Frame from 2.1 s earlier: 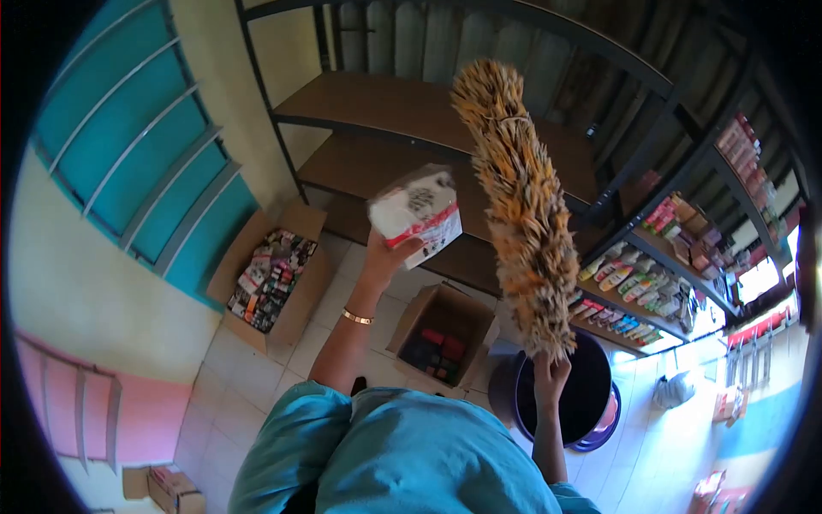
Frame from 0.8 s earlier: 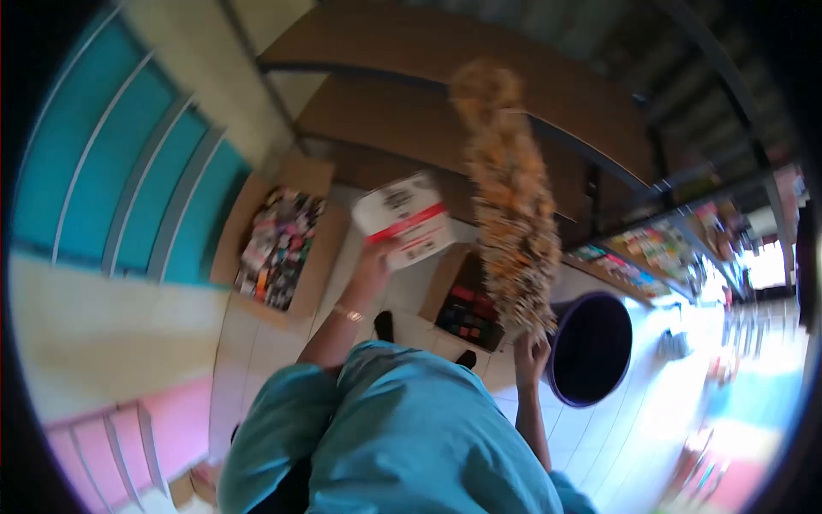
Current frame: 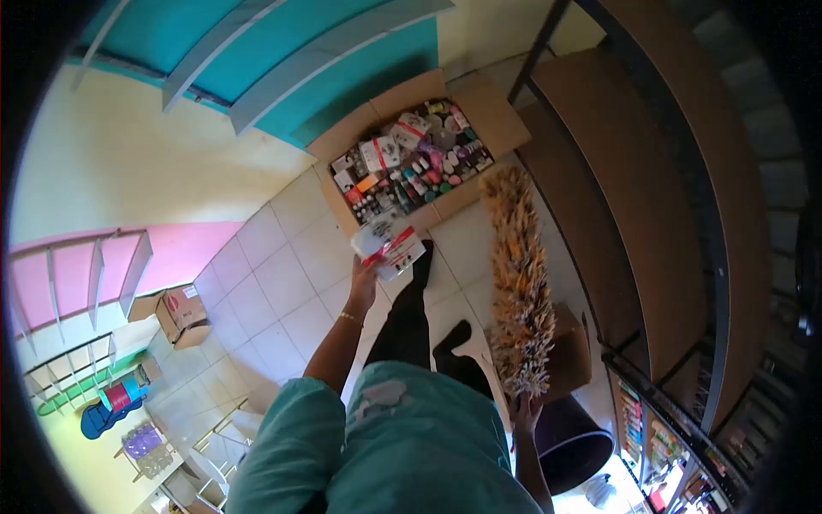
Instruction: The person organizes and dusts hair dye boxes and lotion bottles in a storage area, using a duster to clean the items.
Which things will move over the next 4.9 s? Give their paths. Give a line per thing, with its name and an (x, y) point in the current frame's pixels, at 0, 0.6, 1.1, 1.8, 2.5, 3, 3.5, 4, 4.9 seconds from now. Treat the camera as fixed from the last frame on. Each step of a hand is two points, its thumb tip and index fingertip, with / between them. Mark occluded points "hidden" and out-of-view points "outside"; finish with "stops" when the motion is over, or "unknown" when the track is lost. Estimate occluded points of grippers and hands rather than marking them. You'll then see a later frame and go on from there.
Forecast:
brown feather duster: (519, 285) (540, 233) (543, 241) (529, 228) (553, 237) (540, 233) (555, 196) (693, 246) (641, 347)
white cotton pack with red stripe: (388, 245) (378, 191) stops
purple tub with clear lid: (441, 136) (441, 136) (441, 136) (441, 136) (446, 137) (427, 129) (485, 199) (533, 234) (576, 434)
left hand: (382, 261)/(374, 246) (374, 198)/(367, 190) (383, 200)/(374, 201) (413, 169)/(410, 157) (455, 144)/(439, 124) (436, 138)/(417, 117) (484, 214)/(487, 176) (508, 291)/(541, 228) (552, 474)/(578, 413)
right hand: (525, 392)/(522, 397) (542, 314)/(547, 318) (551, 323)/(557, 325) (539, 297)/(544, 302) (531, 311)/(538, 312) (523, 314)/(532, 307) (517, 306)/(524, 301) (535, 308)/(549, 295) (556, 486)/(573, 481)

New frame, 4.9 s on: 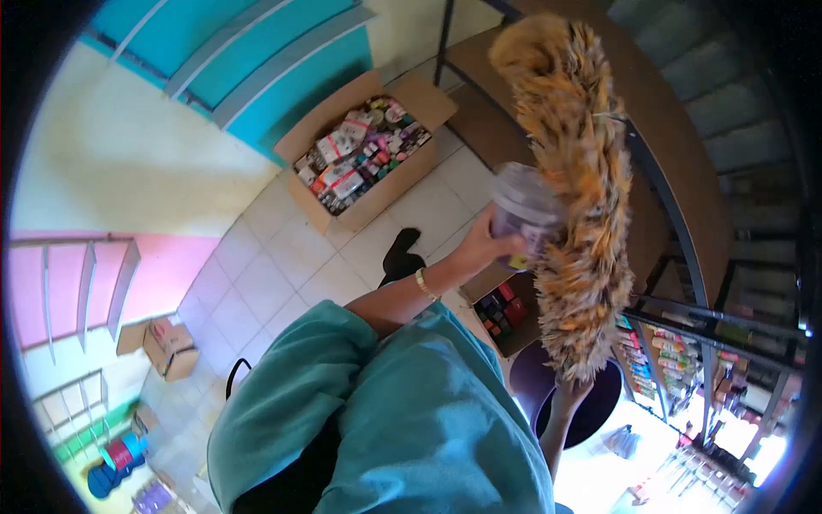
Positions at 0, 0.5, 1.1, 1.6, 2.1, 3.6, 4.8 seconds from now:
brown feather duster: (581, 199) (635, 210) (633, 234) (624, 206) (620, 198) (708, 180) (696, 163)
purple tub with clear lid: (527, 215) (568, 180) (617, 180) (606, 192) (605, 171) (667, 128) hidden
left hand: (520, 241)/(524, 209) (529, 151)/(607, 165) (606, 181)/(606, 152) (602, 243)/(605, 144) (534, 114)/(645, 154) (650, 114)/(655, 115) (759, 178)/(762, 145)
right hand: (567, 367)/(582, 357) (558, 357)/(560, 348) (587, 390)/(589, 385) (628, 417)/(635, 410) (570, 369)/(587, 359) (690, 227)/(699, 230) unknown

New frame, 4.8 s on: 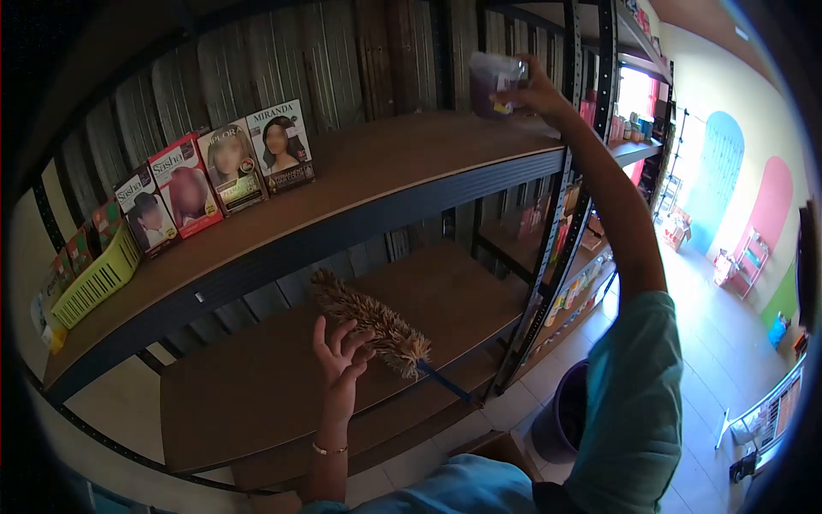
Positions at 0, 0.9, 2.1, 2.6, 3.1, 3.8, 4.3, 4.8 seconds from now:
purple tub with clear lid: (497, 85) (480, 101) hidden hidden hidden hidden hidden hidden
left hand: (364, 362)/(324, 315) (337, 376)/(327, 346) outside outside outside outside outside outside
right hand: (495, 100)/(515, 63) (484, 113)/(492, 76) (310, 465)/(302, 454) outside outside outside outside outside

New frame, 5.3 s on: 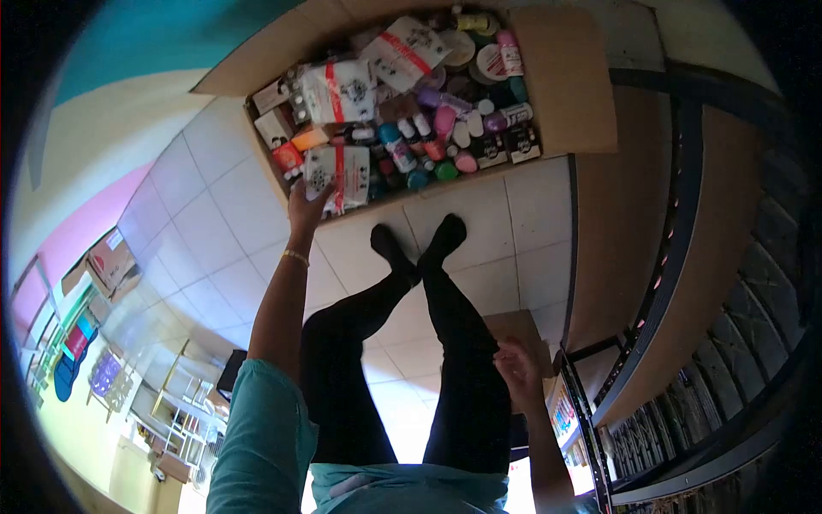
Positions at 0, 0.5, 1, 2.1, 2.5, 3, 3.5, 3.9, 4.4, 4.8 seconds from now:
purple spray bottle: (507, 117) (507, 117) (512, 102) (498, 78) (481, 78) (393, 119) (400, 110) stops
left hand: (331, 184)/(308, 176) (370, 104)/(350, 72) (398, 118)/(400, 99) (366, 122)/(362, 103) (332, 130)/(325, 113) (349, 167)/(335, 144) (379, 139)/(376, 121) (383, 137)/(377, 126) (484, 165)/(487, 143) (490, 163)/(491, 140)
right hand: (498, 363)/(501, 347) (512, 145)/(513, 118) (509, 120)/(516, 98) (486, 91)/(501, 73) (474, 91)/(484, 72) (396, 121)/(404, 102) (410, 118)/(422, 95) (511, 157)/(513, 116) (520, 159)/(508, 120) (526, 168)/(515, 129)

